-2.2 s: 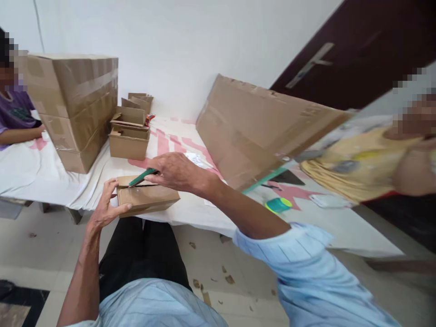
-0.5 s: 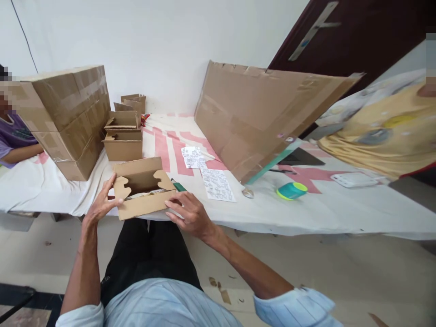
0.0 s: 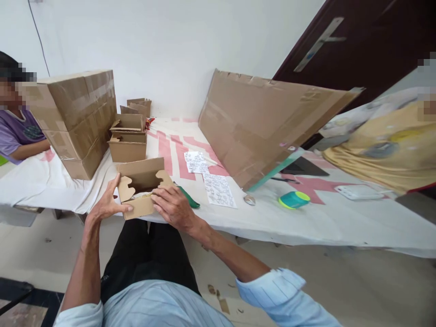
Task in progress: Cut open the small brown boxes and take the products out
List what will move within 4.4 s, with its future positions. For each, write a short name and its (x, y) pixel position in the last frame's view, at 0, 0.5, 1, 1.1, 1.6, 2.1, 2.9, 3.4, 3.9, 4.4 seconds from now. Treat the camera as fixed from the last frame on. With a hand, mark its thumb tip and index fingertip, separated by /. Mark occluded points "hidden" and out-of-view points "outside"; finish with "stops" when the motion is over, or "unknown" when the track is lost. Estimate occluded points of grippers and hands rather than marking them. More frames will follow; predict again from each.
small brown cardboard box: (144, 189) (151, 196) (150, 191) (149, 191) (149, 191) (148, 191) (150, 198) (147, 191) stops
light blue snack bag: (142, 194) (142, 194) (141, 195) (140, 195) (136, 197) (137, 193) (141, 170) (132, 143) (133, 156) (131, 151)
left hand: (132, 207)/(119, 172) (134, 217)/(122, 177) (132, 207)/(122, 175) (131, 206)/(122, 174) (132, 206)/(123, 175) (130, 203)/(121, 174) (133, 187)/(130, 169) (123, 152)/(120, 153) (128, 164)/(121, 160) (126, 159)/(120, 155)
right hand: (156, 203)/(151, 200) (171, 187)/(172, 193) (160, 193)/(159, 190) (160, 192)/(159, 191) (160, 191)/(157, 194) (157, 185)/(159, 190) (160, 154)/(164, 160) (151, 148)/(151, 152) (144, 159)/(149, 161) (146, 155)/(149, 155)

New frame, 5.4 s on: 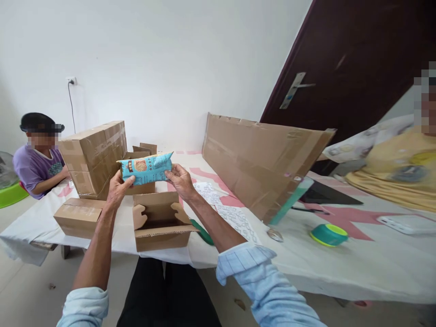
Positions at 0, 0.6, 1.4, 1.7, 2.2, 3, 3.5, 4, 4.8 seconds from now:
small brown cardboard box: (161, 223) (163, 219) (167, 217) (163, 213) (148, 197) (140, 193) (141, 185) (143, 176) (143, 177)
green utility knife: (202, 232) (202, 232) (202, 232) (202, 232) (202, 232) (195, 219) (200, 226) stops
light blue snack bag: (146, 168) (132, 163) (143, 192) (143, 193) hidden hidden hidden hidden hidden
left hand: (135, 176)/(132, 173) (128, 172)/(121, 169) (138, 191)/(134, 190) (135, 196)/(129, 192) (135, 222)/(134, 224) (148, 210)/(143, 218) (149, 199)/(146, 206) (149, 188)/(146, 195) unknown
right hand: (163, 171)/(166, 171) (172, 206)/(170, 207) (178, 206)/(174, 213) (174, 202)/(173, 208) (159, 188)/(161, 192) (191, 221)/(190, 217) (201, 232)/(199, 225) stops

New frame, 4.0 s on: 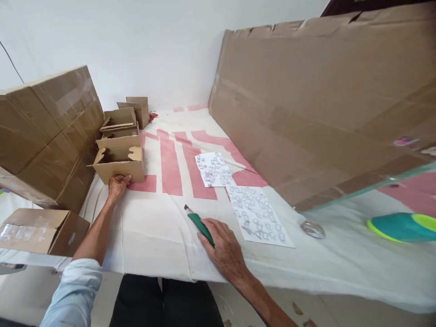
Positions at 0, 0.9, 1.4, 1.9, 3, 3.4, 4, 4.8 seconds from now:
green utility knife: (200, 225) (198, 227) (199, 230) (196, 226) (198, 227) (198, 228) (209, 241) (202, 311)
small brown cardboard box: (42, 233) (42, 233) (42, 233) (47, 229) (132, 235) (138, 227) (152, 239) (146, 256)
right hand: (201, 232)/(198, 221) (199, 232)/(196, 221) (199, 233)/(197, 223) (197, 229)/(194, 219) (202, 233)/(198, 222) (202, 234)/(199, 223) (204, 239)/(204, 235) (117, 272)/(118, 273)

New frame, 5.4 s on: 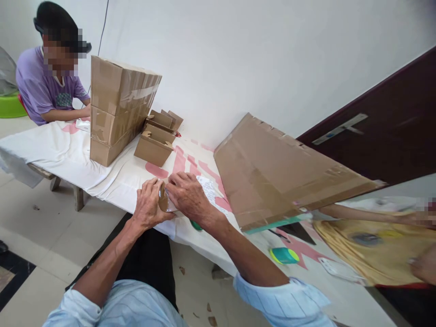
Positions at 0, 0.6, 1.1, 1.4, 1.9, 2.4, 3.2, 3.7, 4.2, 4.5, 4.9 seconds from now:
green utility knife: (196, 225) (196, 225) hidden hidden hidden hidden (192, 216) (186, 188) (169, 180) (164, 175) (161, 175)
left hand: (173, 216)/(166, 182) (174, 216)/(165, 183) (172, 213)/(164, 183) (171, 213)/(163, 183) (169, 213)/(163, 183) (149, 209)/(143, 179) (145, 199)/(139, 181) (145, 196)/(143, 180) stops
right hand: (168, 188)/(165, 189) (170, 189)/(166, 192) (172, 193)/(166, 198) (170, 193)/(165, 199) (170, 193)/(160, 193) (178, 195)/(175, 190) (191, 223)/(193, 221) (195, 190)/(191, 193) (174, 177)/(175, 184) (168, 172)/(172, 179) (164, 171)/(168, 177)

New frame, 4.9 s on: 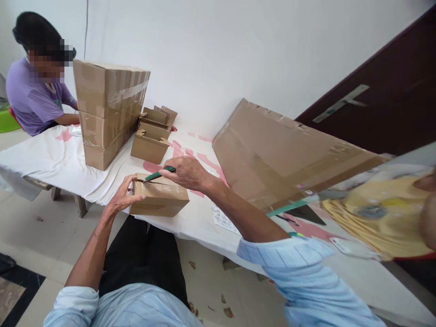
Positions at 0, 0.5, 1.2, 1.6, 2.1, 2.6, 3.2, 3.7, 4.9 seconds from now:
green utility knife: (156, 175) (183, 175) (203, 196) (205, 200) (209, 209) stops
small brown cardboard box: (159, 196) (159, 193) (153, 187) (151, 184) (152, 184) (151, 184) (157, 186) stops
left hand: (144, 196)/(140, 179) (144, 191)/(140, 176) (138, 188)/(136, 166) (135, 183)/(133, 163) (133, 177)/(133, 163) (136, 195)/(133, 164) (138, 195)/(133, 164) (143, 188)/(137, 162) (140, 201)/(136, 169)
right hand: (159, 171)/(164, 176) (183, 171)/(191, 177) (208, 201)/(205, 198) (183, 186)/(181, 180) (173, 199)/(171, 198) (167, 192)/(164, 191) (176, 181)/(175, 184) unknown

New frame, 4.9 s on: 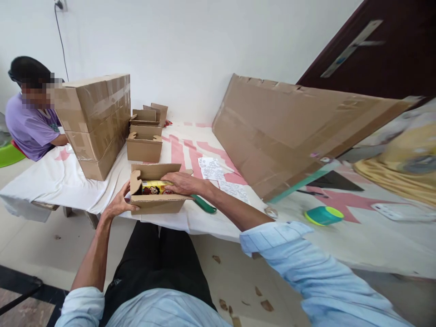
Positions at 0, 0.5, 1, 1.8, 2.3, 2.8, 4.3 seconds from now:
small brown cardboard box: (157, 191) (145, 176) (135, 165) (142, 162) stops
yellow snack box: (157, 188) (164, 177) (189, 158) (169, 186) (173, 200) (183, 191) (185, 186)
right hand: (164, 188)/(160, 184) (171, 176)/(165, 168) (188, 156)/(181, 147) (185, 176)/(183, 162) (175, 199)/(171, 191) (186, 191)/(179, 178) (187, 184)/(179, 173)

